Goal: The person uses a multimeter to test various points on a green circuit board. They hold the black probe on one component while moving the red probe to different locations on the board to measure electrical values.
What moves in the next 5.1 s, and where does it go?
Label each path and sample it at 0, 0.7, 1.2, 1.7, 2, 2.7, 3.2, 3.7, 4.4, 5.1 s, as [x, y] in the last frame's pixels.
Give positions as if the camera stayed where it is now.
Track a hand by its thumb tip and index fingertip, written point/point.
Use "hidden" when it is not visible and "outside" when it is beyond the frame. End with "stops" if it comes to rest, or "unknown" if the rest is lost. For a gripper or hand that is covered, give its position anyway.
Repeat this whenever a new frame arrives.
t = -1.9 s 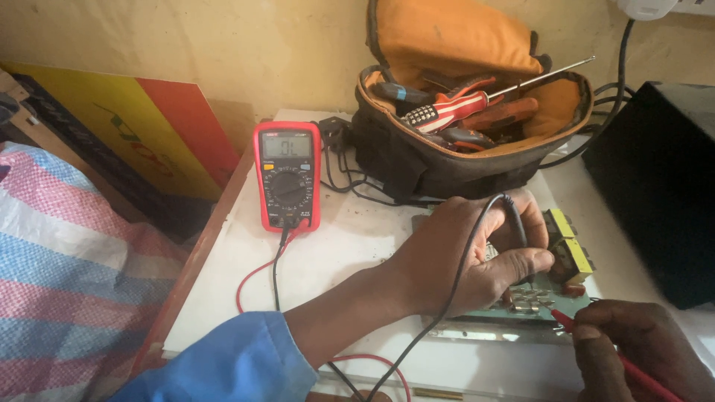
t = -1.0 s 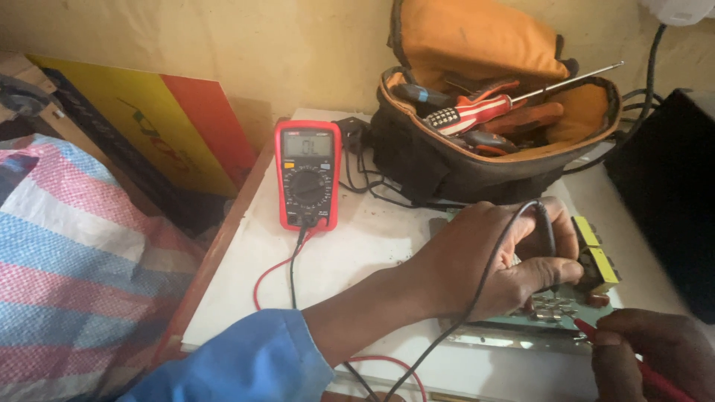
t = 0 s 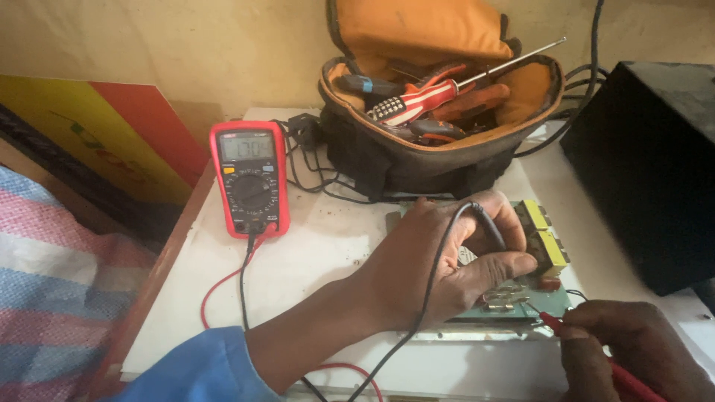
black multimeter probe: [492, 230] [491, 232] [491, 233] [492, 234] [487, 236] [477, 268] [482, 253] [486, 274] [486, 290] [471, 254]
red multimeter probe: [598, 356] [600, 353] [599, 355] [594, 346] [588, 345] [591, 342] [583, 388] [593, 401] [588, 385] [594, 295]
left hand: [532, 261]/[515, 258] [526, 267]/[510, 259] [528, 272]/[512, 261] [528, 277]/[515, 264] [525, 277]/[513, 266] [512, 304]/[520, 286] [543, 285]/[526, 274] [545, 300]/[520, 299] [539, 311]/[515, 299] [502, 263]/[486, 247]
right hand: [571, 320]/[568, 323] [571, 322]/[570, 323] [565, 319]/[565, 318] [567, 331]/[561, 318] [567, 319]/[558, 314] [570, 317]/[558, 311] [567, 364]/[558, 347] [570, 367]/[559, 356] [556, 357]/[551, 348] [541, 298]/[535, 282]

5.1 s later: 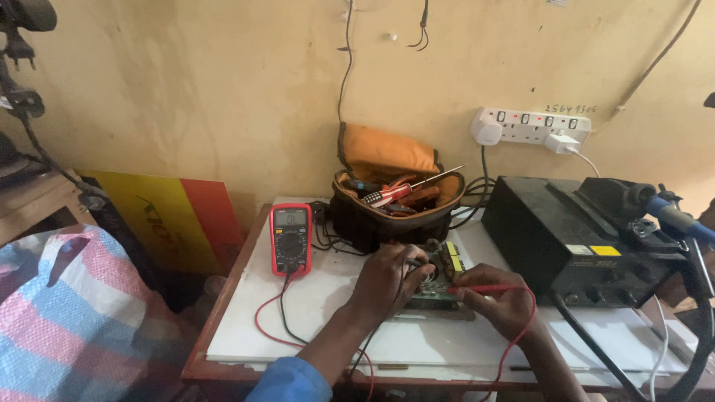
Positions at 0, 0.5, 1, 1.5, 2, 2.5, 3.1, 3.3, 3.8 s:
black multimeter probe: [416, 265] [410, 256] [401, 241] [399, 238] [372, 223] [370, 220] [380, 226] [384, 230] [389, 231]
red multimeter probe: [483, 289] [485, 249] [461, 234] [455, 239] [464, 227] [458, 229] stops
left hand: [430, 267]/[423, 261] [427, 256]/[421, 258] [424, 243]/[420, 253] [419, 248]/[414, 255] [394, 225]/[391, 235] [385, 222]/[382, 234] [395, 230]/[390, 235] stops
right hand: [456, 293]/[455, 288] [472, 257]/[465, 251] [453, 245]/[444, 248] [446, 253]/[439, 257] [455, 232]/[449, 227] [444, 232]/[440, 225] stops

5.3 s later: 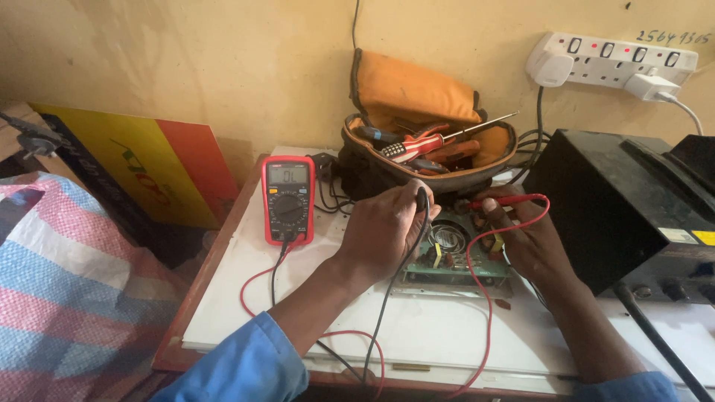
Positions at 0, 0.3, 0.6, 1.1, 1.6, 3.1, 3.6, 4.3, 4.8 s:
left hand: [433, 208]/[428, 207] [433, 207]/[427, 207] [435, 208]/[429, 208] [435, 207]/[428, 208] [434, 206]/[427, 206] [434, 223]/[420, 233] stops

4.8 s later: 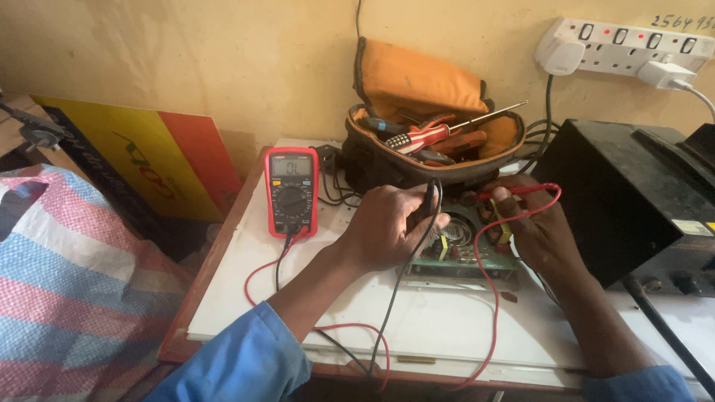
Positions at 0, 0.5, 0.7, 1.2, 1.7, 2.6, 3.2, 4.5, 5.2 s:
right hand: [504, 188]/[488, 191] [497, 210]/[490, 227] [493, 210]/[490, 229] [491, 209]/[492, 233] [495, 207]/[487, 221] [493, 206]/[486, 220] [490, 202]/[483, 218] [492, 205]/[486, 225] [499, 201]/[489, 226]

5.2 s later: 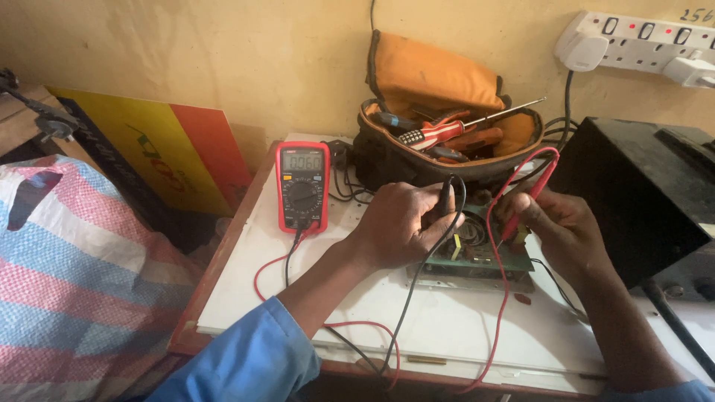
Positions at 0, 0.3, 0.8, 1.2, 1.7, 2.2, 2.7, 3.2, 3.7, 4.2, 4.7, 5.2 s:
right hand: [517, 201]/[505, 226] [508, 210]/[504, 230] [506, 212]/[502, 227] [508, 204]/[499, 221] [502, 210]/[500, 229] [503, 211]/[499, 228] [501, 213]/[497, 234] [509, 206]/[500, 227] [506, 204]/[501, 222] [509, 205]/[505, 225] [516, 204]/[508, 231] [509, 211]/[504, 233]

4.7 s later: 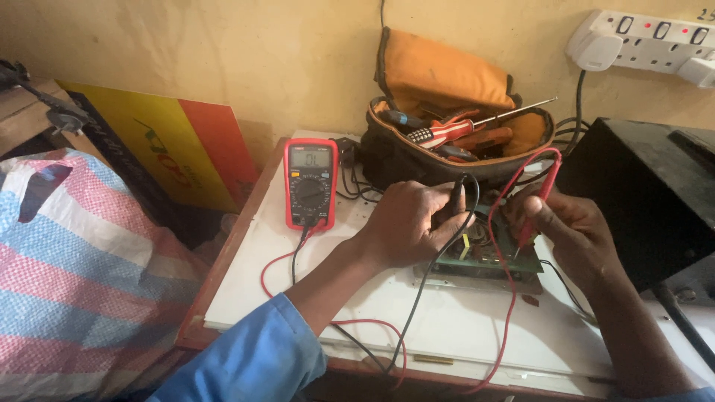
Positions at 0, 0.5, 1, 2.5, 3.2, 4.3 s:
right hand: [527, 204]/[518, 231] [519, 211]/[513, 233] [516, 214]/[511, 236] [518, 201]/[508, 219] [516, 207]/[512, 228] [513, 212]/[510, 231]

